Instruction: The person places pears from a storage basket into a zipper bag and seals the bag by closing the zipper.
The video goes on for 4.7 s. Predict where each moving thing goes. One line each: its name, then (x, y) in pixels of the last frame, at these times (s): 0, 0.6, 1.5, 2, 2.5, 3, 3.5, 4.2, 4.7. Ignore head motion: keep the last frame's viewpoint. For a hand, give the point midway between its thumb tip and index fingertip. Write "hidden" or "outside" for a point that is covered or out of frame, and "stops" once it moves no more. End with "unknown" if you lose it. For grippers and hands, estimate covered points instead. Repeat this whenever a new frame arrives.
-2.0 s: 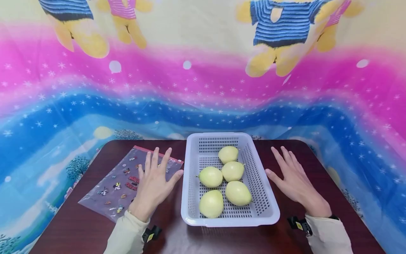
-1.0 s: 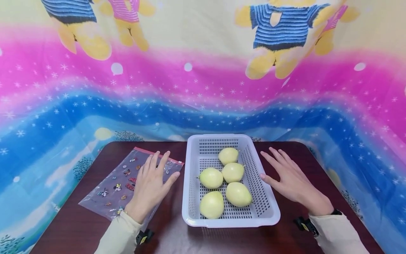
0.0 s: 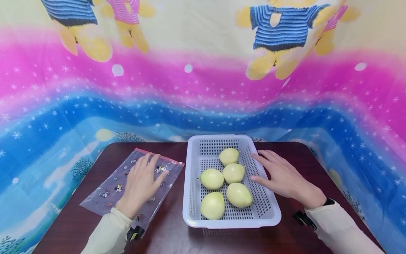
clear zipper bag with cartoon print: (124, 189) (124, 189) (124, 189) (124, 189) (124, 189) (124, 189) (127, 182) (147, 197) (184, 235)
left hand: (164, 164) (155, 163) (136, 162) (128, 163) (125, 165) (124, 166) (125, 167) (126, 159) (124, 155)
right hand: (254, 166) (250, 167) (244, 167) (238, 169) (229, 170) (227, 171) (227, 170) (230, 171) (234, 174)

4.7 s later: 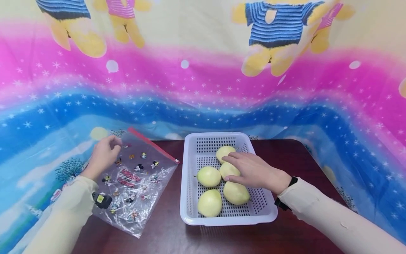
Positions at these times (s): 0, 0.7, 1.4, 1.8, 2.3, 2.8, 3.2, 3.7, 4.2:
clear zipper bag with cartoon print: (129, 180) (118, 182) (122, 178) (127, 173) (126, 168) (129, 175) (143, 175) (150, 175) (150, 158)
left hand: (121, 146) (127, 137) (134, 134) (141, 141) (125, 130) (142, 126) (159, 126) (160, 156) (138, 150)

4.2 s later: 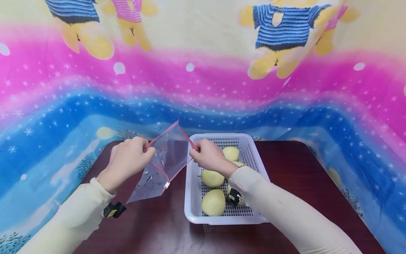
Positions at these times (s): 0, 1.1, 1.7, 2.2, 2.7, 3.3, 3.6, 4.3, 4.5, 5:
clear zipper bag with cartoon print: (159, 162) (155, 167) (152, 166) (148, 169) stops
yellow-green pear: (233, 193) (233, 193) (233, 193) (233, 193) (233, 193) (233, 193) (233, 193) (233, 193) (247, 193) (249, 195)
right hand: (198, 156) (189, 160) (207, 155) (221, 156) (228, 156) (236, 162) (238, 170) (240, 186) (243, 189) (244, 197)

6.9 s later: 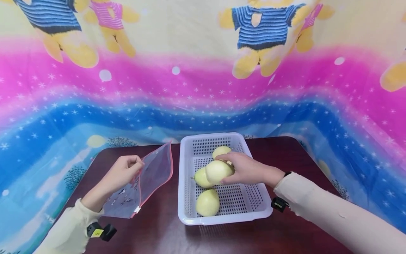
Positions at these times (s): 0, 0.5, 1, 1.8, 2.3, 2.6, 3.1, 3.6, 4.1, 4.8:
clear zipper bag with cartoon print: (140, 182) (141, 182) (143, 184) (142, 190) (141, 192) (142, 192) (142, 193) (140, 192) (143, 186) (143, 185)
yellow-green pear: (219, 172) (208, 167) (180, 167) (164, 178) (162, 179) (160, 184) (160, 190) (144, 184) (134, 191) (134, 190)
left hand: (143, 168) (145, 169) (148, 170) (152, 172) (152, 174) (152, 175) (152, 175) (148, 172) (147, 168) (145, 167)
right hand: (220, 171) (207, 167) (180, 166) (162, 178) (163, 180) (163, 184) (163, 189) (160, 185) (167, 178) (182, 178)

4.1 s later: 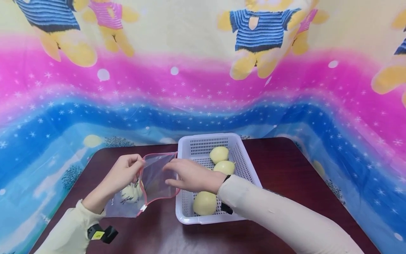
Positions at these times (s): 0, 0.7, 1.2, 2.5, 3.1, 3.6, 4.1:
right hand: (165, 178) (179, 177) (191, 173) (214, 170) (210, 186) (205, 195) (205, 198)

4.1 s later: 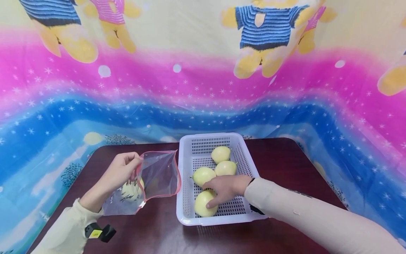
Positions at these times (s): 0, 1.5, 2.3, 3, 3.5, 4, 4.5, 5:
yellow-green pear: (206, 204) (212, 202) (203, 181) (196, 169) (184, 169) (172, 175) (162, 179) (158, 183)
right hand: (207, 199) (210, 203) (202, 181) (195, 170) (184, 169) (171, 175) (161, 180) (157, 183)

